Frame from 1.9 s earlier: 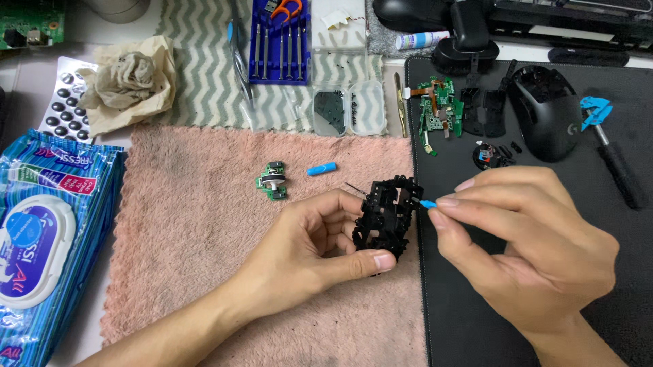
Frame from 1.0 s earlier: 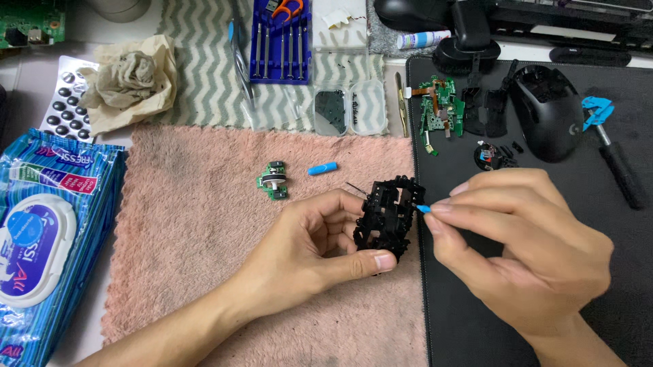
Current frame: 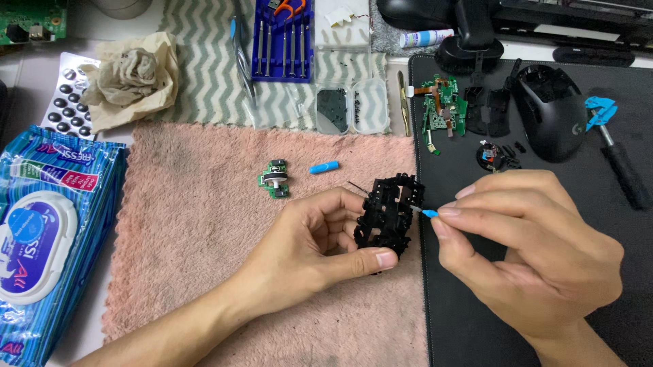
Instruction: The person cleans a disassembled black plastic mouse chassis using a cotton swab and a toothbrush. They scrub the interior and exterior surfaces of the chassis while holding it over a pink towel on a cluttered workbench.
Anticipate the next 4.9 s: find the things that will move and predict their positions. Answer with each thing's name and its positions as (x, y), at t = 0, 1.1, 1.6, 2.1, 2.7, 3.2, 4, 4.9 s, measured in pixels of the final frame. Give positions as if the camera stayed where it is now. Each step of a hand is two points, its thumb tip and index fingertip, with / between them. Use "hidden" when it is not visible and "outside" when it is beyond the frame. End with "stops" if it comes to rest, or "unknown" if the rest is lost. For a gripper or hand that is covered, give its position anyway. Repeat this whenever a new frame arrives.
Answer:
small blue interdental brush: (430, 213) (464, 218) (435, 211) (450, 207) (451, 205) (440, 201) (436, 207) (432, 199)
left hand: (392, 263)/(380, 232) (389, 256)/(379, 229) (392, 263)/(382, 233) (390, 261)/(387, 231) (392, 262)/(394, 234) (393, 262)/(394, 232) (391, 259)/(389, 233) (388, 255)/(385, 228)
right hand: (434, 206)/(446, 214) (471, 218)/(493, 234) (441, 203)/(453, 213) (452, 196)/(475, 204) (451, 190)/(477, 195) (443, 196)/(459, 201) (440, 203)/(456, 206) (437, 195)/(450, 202)

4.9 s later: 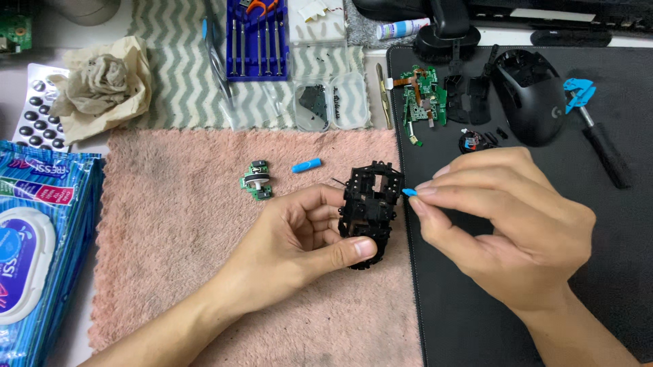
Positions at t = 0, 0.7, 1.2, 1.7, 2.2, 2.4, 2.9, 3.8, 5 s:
small blue interdental brush: (409, 192) (409, 200) (398, 204) (392, 200) (380, 217) (373, 215) (368, 218) (374, 230) (402, 211)
left hand: (370, 250)/(366, 223) (364, 244)/(359, 220) (364, 247)/(356, 219) (366, 246)/(354, 220) (375, 252)/(352, 231) (374, 254)/(345, 234) (374, 255)/(351, 233) (371, 245)/(351, 227) (360, 242)/(355, 214)
right hand: (415, 187)/(427, 193) (413, 193)/(425, 202) (401, 201)/(410, 211) (399, 198)/(402, 208) (390, 225)/(395, 230) (379, 226)/(389, 230) (375, 229)/(381, 235) (384, 250)/(390, 246) (400, 208)/(421, 208)

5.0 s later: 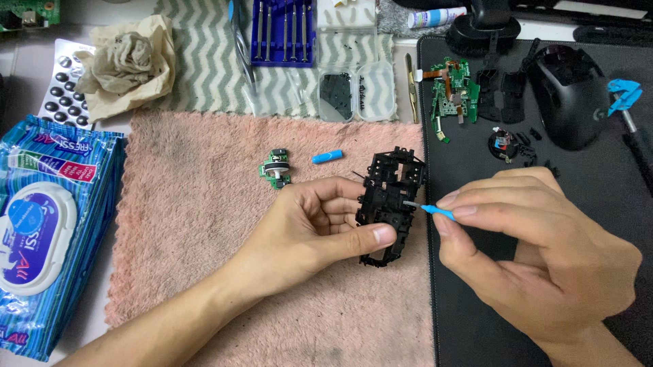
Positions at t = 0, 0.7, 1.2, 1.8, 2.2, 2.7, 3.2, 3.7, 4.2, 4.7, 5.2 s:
small blue interdental brush: (434, 210) (415, 206) (428, 213) (407, 212) (397, 208) (402, 212) (403, 214) (408, 213) (469, 196) (469, 182) (462, 174)
left hand: (385, 239)/(381, 210) (387, 248)/(380, 214) (390, 238)/(380, 215) (391, 244)/(371, 219) (391, 246)/(383, 215) (393, 248)/(388, 209) (393, 249)/(386, 212) (393, 247)/(382, 209) (381, 232)/(379, 197) (385, 236)/(376, 158) (381, 237)/(369, 155)
right hand: (430, 207)/(456, 209) (418, 207)/(425, 215) (430, 217)/(443, 223) (415, 214)/(422, 222) (406, 216)/(409, 224) (409, 218)/(413, 228) (409, 214)/(416, 222) (418, 214)/(417, 226) (480, 192)/(499, 202) (479, 179)/(507, 177) (480, 172)/(493, 170)

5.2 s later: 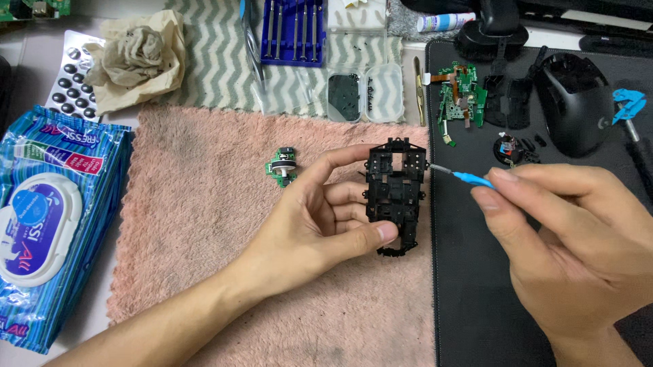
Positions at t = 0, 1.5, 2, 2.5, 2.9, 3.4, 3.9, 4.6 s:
small blue interdental brush: (468, 177) (421, 207) (426, 221) (408, 216) (433, 223) (417, 218) (387, 217) (462, 199)
left hand: (388, 238)/(377, 156) (389, 237)/(374, 156) (390, 236)/(374, 157) (392, 238)/(377, 158) (384, 228)/(368, 153) (395, 245)/(385, 164) (400, 253)/(388, 172) (380, 224)/(368, 155)
right hand: (486, 176)/(500, 174) (424, 207)/(432, 205) (432, 223)/(444, 225) (415, 226)/(424, 219) (438, 227)/(454, 231) (428, 230)/(434, 230) (404, 235)/(401, 233) (467, 188)/(488, 192)

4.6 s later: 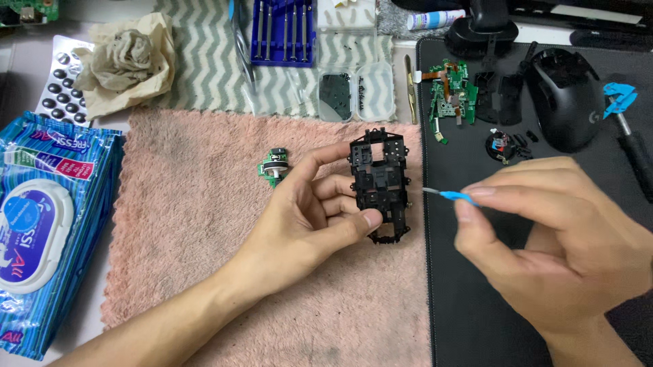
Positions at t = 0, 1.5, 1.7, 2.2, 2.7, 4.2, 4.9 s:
small blue interdental brush: (453, 196) (425, 190) (425, 192) (414, 190) (428, 200) (414, 200) (415, 200)
left hand: (372, 222)/(359, 154) (377, 241)/(362, 155) (376, 240)/(361, 154) (378, 243)/(366, 156) (373, 230)/(358, 153) (376, 233)/(357, 154) (377, 236)/(363, 157)
right hand: (457, 184)/(477, 188) (431, 188)/(440, 198) (431, 188)/(438, 201) (420, 190)/(425, 201) (435, 194)/(443, 206) (420, 198)/(424, 207) (420, 195)/(426, 204)

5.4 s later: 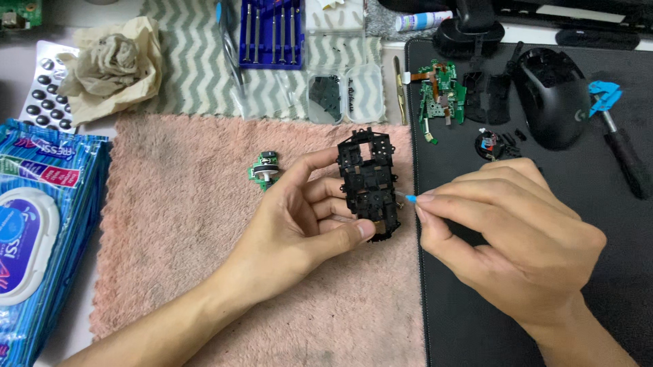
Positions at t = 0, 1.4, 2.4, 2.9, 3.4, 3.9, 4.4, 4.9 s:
black plastic mouse chassis: (368, 183) (370, 184) (385, 194) (383, 195) (384, 195) (382, 199) (379, 184) (380, 176)
small blue interdental brush: (411, 199) (403, 194) (406, 224) (382, 226) (377, 224) (365, 223) (435, 202) (422, 219)
left hand: (366, 234)/(348, 158) (369, 234)/(354, 159) (376, 247)/(366, 182) (378, 253)/(369, 189) (378, 253)/(369, 188) (382, 257)/(369, 198) (367, 236)/(360, 171) (357, 216)/(359, 162)
right hand: (417, 191)/(426, 206) (407, 197)/(415, 206) (417, 226)/(428, 227) (386, 232)/(393, 240) (380, 228)/(391, 236) (376, 238)/(374, 235) (446, 197)/(462, 200) (422, 211)/(450, 217)

